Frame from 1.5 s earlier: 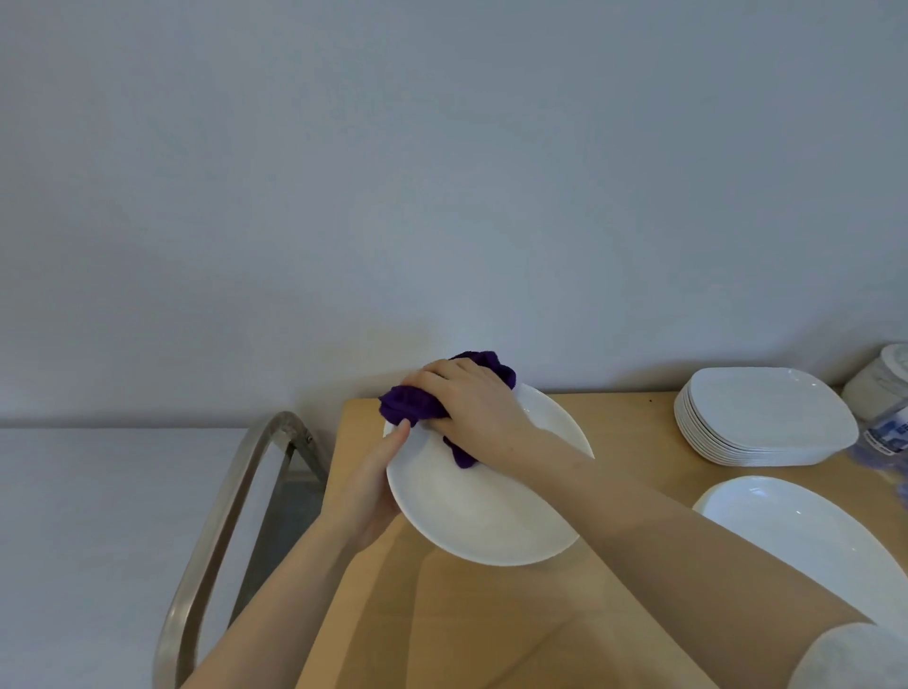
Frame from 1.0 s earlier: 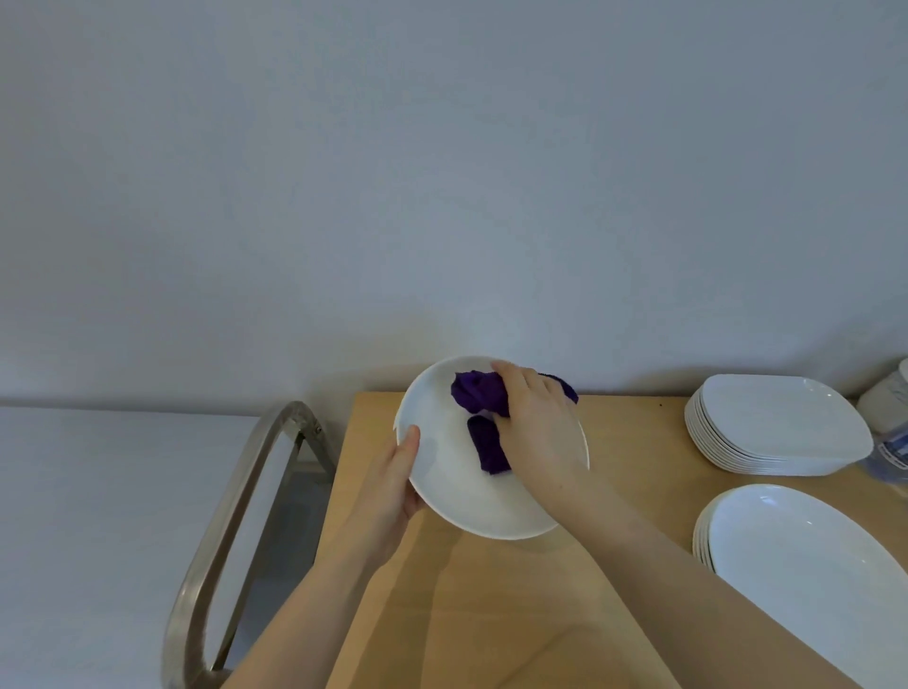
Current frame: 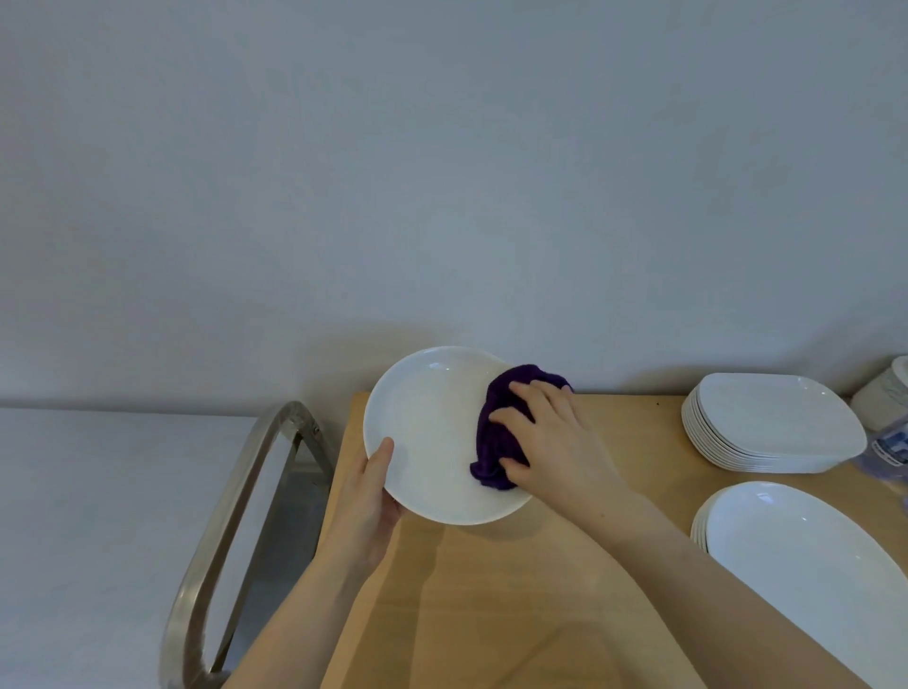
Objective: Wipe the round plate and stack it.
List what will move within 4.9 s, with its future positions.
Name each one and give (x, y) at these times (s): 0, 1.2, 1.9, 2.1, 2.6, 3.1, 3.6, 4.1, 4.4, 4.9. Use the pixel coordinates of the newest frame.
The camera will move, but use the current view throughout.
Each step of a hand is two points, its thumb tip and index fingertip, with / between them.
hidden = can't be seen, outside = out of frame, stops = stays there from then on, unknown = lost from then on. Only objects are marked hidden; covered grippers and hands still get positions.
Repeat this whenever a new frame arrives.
purple cloth: (511, 419) (539, 340) (548, 445) (555, 488) (690, 614) outside outside outside outside outside
round white plate: (457, 435) (440, 426) (436, 407) (470, 411) (642, 474) (819, 579) (846, 595) (841, 591) (844, 594) (853, 593)
left hand: (398, 438)/(409, 418) (394, 463)/(390, 423) (410, 464)/(395, 409) (432, 466)/(426, 407) (566, 487)/(577, 446) (704, 554)/(717, 524) (739, 569)/(746, 532) (733, 559)/(754, 533) (722, 561)/(743, 562) (739, 534)/(739, 544)
right hand: (508, 471)/(499, 425) (539, 337)/(550, 349) (543, 416)/(511, 410) (570, 443)/(521, 438) (748, 563)/(671, 537) outside outside outside outside outside

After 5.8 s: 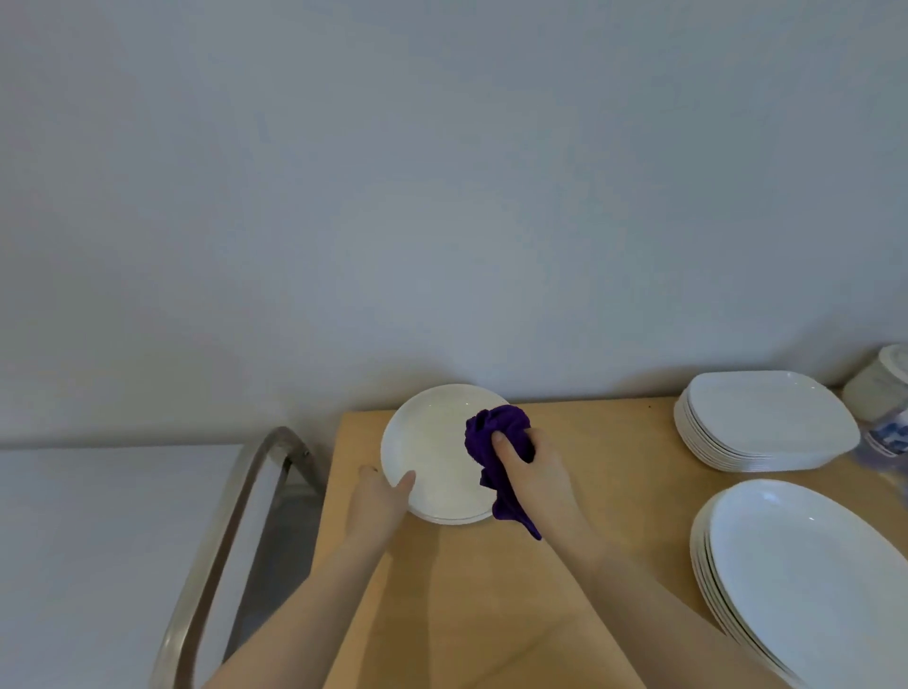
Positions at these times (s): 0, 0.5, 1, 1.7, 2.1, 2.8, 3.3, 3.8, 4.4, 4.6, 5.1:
purple cloth: (499, 455) (487, 460) (502, 468) (549, 471) (540, 460) (524, 436) (504, 422) (477, 409) (404, 399) (377, 422) (409, 443)
round white plate: (450, 450) (448, 451) (447, 451) (434, 457) (426, 458) (405, 441) (394, 429) (391, 433) (431, 446) (430, 442) (416, 427)
left hand: (412, 471)/(378, 469) (397, 486)/(387, 460) (398, 480)/(383, 448) (378, 482)/(367, 450) (374, 479)/(366, 440) (365, 454)/(346, 414) (347, 445)/(332, 403) (342, 459)/(326, 416) (376, 472)/(372, 421) (375, 465)/(367, 417) (369, 466)/(354, 423)
right hand: (498, 436)/(495, 452) (481, 443)/(490, 454) (502, 436)/(498, 455) (556, 436)/(540, 450) (548, 424)/(535, 441) (533, 402)/(515, 418) (513, 387)/(498, 402) (473, 385)/(476, 392) (404, 396)/(411, 374) (382, 422)/(373, 401) (426, 446)/(408, 459)

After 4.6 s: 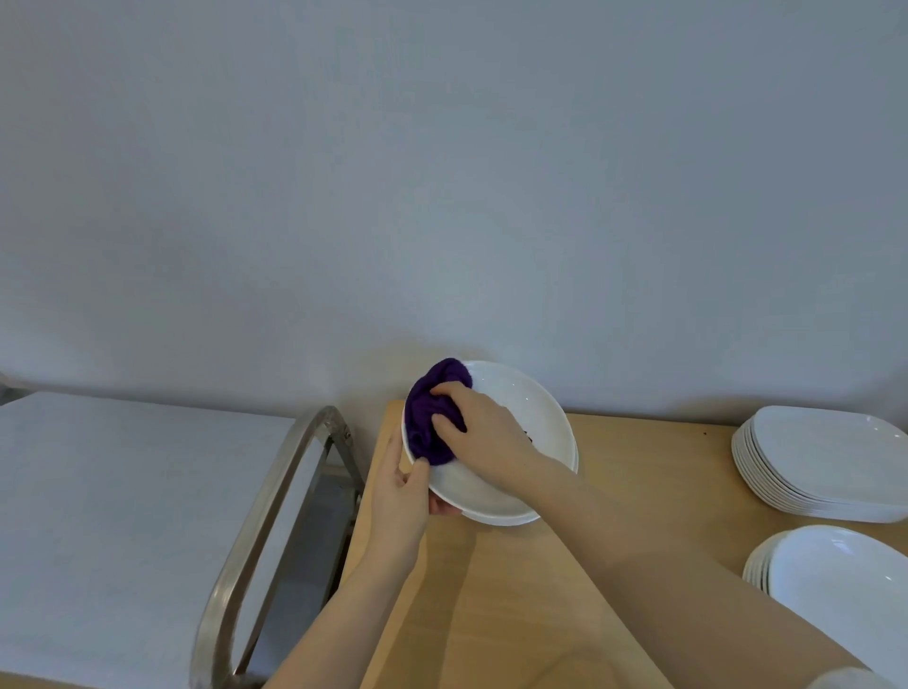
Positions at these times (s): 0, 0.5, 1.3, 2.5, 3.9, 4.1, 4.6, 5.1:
purple cloth: (434, 412) (466, 437) (477, 452) (485, 439) (551, 460) (556, 449) (549, 465) (482, 475)
round white plate: (488, 439) (475, 422) (476, 424) (540, 469) (539, 495) (529, 479) (530, 491) (531, 471)
left hand: (429, 454)/(426, 406) (424, 455)/(413, 410) (425, 460)/(412, 415) (465, 470)/(478, 423) (459, 455)/(472, 433) (474, 475)/(472, 453) (457, 469)/(462, 433) (441, 433)/(465, 415)
right hand: (440, 413)/(431, 391) (483, 442)/(463, 453) (477, 471)/(463, 470) (473, 422)/(477, 367) (532, 422)/(538, 403) (555, 408)/(564, 400) (552, 415)/(565, 414) (450, 458)/(434, 400)

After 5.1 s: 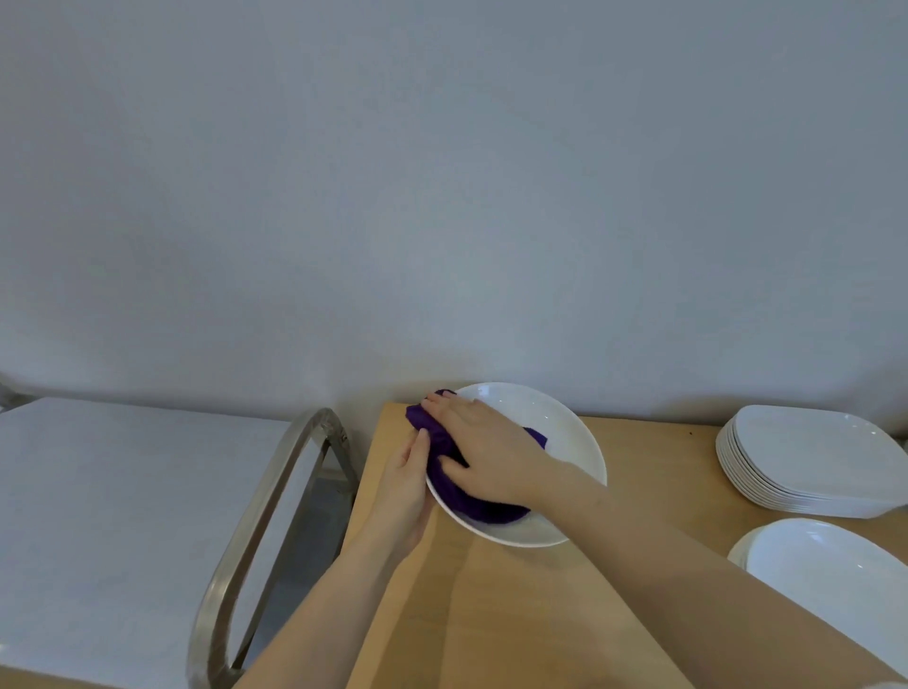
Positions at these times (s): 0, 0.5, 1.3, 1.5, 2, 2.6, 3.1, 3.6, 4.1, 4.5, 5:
purple cloth: (468, 469) (461, 474) (529, 414) (511, 417) (504, 410) (509, 403) (527, 406) (450, 420) (461, 461) (508, 434) (527, 407)
round white plate: (515, 465) (473, 439) (483, 444) (475, 440) (503, 476) (482, 468) (494, 457) (507, 454) (465, 435) (479, 434) (478, 447)
left hand: (430, 429)/(453, 412) (387, 425)/(414, 423) (402, 430)/(416, 448) (398, 436)/(411, 455) (421, 428)/(449, 442) (407, 422)/(437, 418) (442, 483)/(451, 445) (436, 437)/(458, 421) (409, 454)/(411, 427) (423, 451)/(429, 418) (418, 459)/(427, 427)
right hand: (438, 452)/(423, 397) (449, 474)/(439, 461) (504, 443)/(492, 438) (517, 398)/(536, 370) (502, 414)/(537, 382) (515, 396)/(533, 382) (535, 401)/(545, 398) (469, 412)/(455, 380) (460, 458)/(475, 420) (487, 477)/(508, 428) (529, 439)/(538, 401)

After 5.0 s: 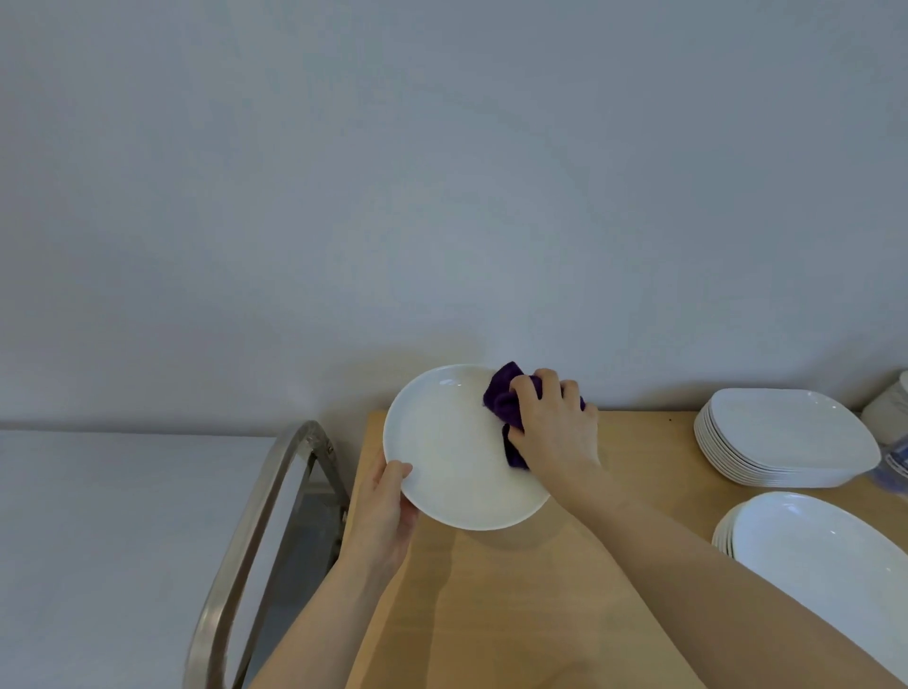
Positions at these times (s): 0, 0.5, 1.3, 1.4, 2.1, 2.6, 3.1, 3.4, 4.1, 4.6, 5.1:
purple cloth: (516, 405) (553, 446) (626, 587) (654, 613) outside outside outside outside (766, 572) (528, 469) (496, 465)
round white plate: (471, 448) (437, 424) (563, 463) (594, 481) (800, 607) (815, 610) (788, 582) (796, 584) (833, 592) stops
left hand: (412, 465)/(419, 432) (378, 455)/(388, 427) (501, 458)/(517, 430) (525, 460)/(546, 442) (711, 532)/(722, 547) (743, 545)/(765, 561) (731, 529)/(753, 535) (735, 530)/(744, 533) (693, 535)/(701, 535) (514, 444)/(535, 451) (433, 461)/(406, 446)
right hand: (519, 436)/(526, 398) (527, 408)/(541, 425) (651, 506)/(591, 543) (685, 532)/(620, 556) outside outside outside outside (773, 528)/(749, 531) (520, 454)/(519, 429) (493, 452)/(495, 435)

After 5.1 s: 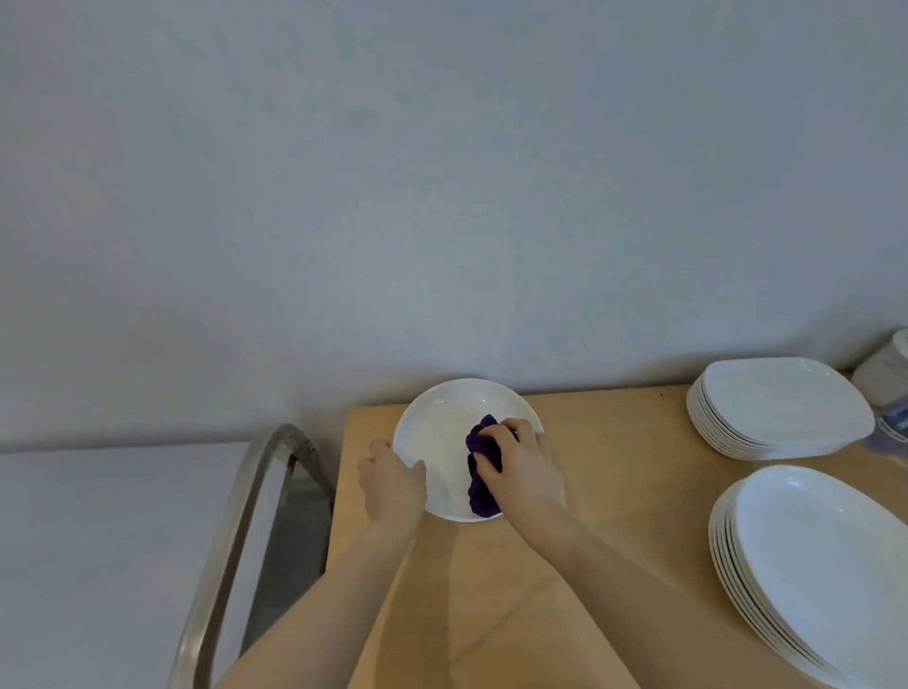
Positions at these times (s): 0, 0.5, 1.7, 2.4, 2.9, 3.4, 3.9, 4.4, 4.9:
purple cloth: (485, 463) (505, 450) (518, 449) (510, 469) (454, 454) (433, 407) (403, 473) (480, 435) (447, 409)
round white plate: (467, 449) (465, 449) (436, 457) (428, 457) (421, 457) (449, 455) (429, 450) (434, 462) (472, 466)
left hand: (418, 461)/(389, 447) (411, 466)/(394, 447) (375, 479)/(360, 451) (373, 452)/(352, 429) (366, 473)/(361, 448) (376, 470)/(394, 442) (364, 469)/(378, 444) (364, 479)/(377, 444) (396, 476)/(406, 438)
right hand: (481, 450)/(482, 430) (505, 437)/(509, 419) (541, 407)/(528, 413) (522, 417)/(520, 418) (433, 461)/(470, 425) (420, 429)/(446, 379) (404, 474)/(393, 444) (480, 461)/(475, 416) (440, 418)/(442, 392)

